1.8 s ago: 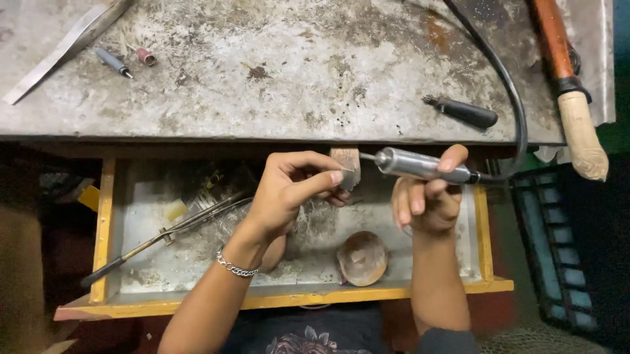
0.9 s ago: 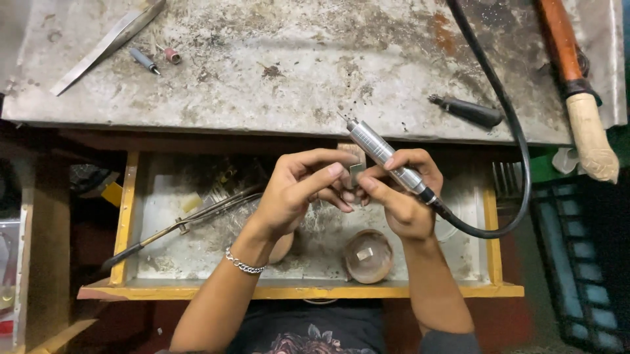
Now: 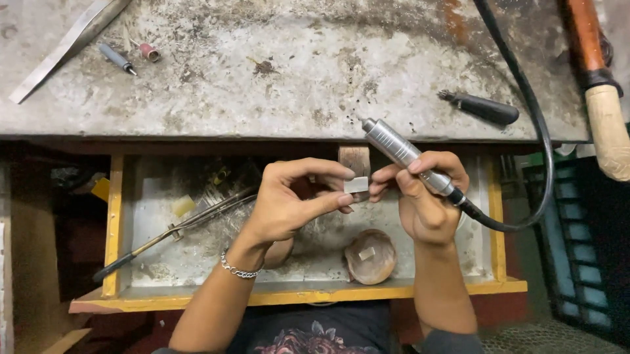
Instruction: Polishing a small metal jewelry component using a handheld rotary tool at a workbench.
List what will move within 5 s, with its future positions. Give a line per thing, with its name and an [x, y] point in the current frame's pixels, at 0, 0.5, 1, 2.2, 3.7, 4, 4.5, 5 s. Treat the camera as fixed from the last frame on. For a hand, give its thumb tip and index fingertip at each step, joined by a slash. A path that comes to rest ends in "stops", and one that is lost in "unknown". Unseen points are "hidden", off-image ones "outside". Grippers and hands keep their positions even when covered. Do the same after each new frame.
silver rotary tool handpiece with black cable: [411, 159] [394, 165] [410, 158] [393, 168] [460, 154] [429, 164] [438, 157] [438, 156]
small rectangular metal plate: [356, 185] [355, 180] [353, 180] [357, 176] [354, 155] stops
left hand: [349, 200]/[349, 171] [351, 194]/[346, 171] [349, 190]/[348, 169] [353, 188]/[352, 162] [349, 153]/[355, 146] stops
right hand: [404, 170]/[416, 168] [373, 183]/[401, 174] [399, 170]/[414, 171] [369, 174]/[392, 176] [477, 170]/[459, 140] [427, 155]/[405, 156] [419, 145]/[408, 143] [420, 145]/[408, 143]

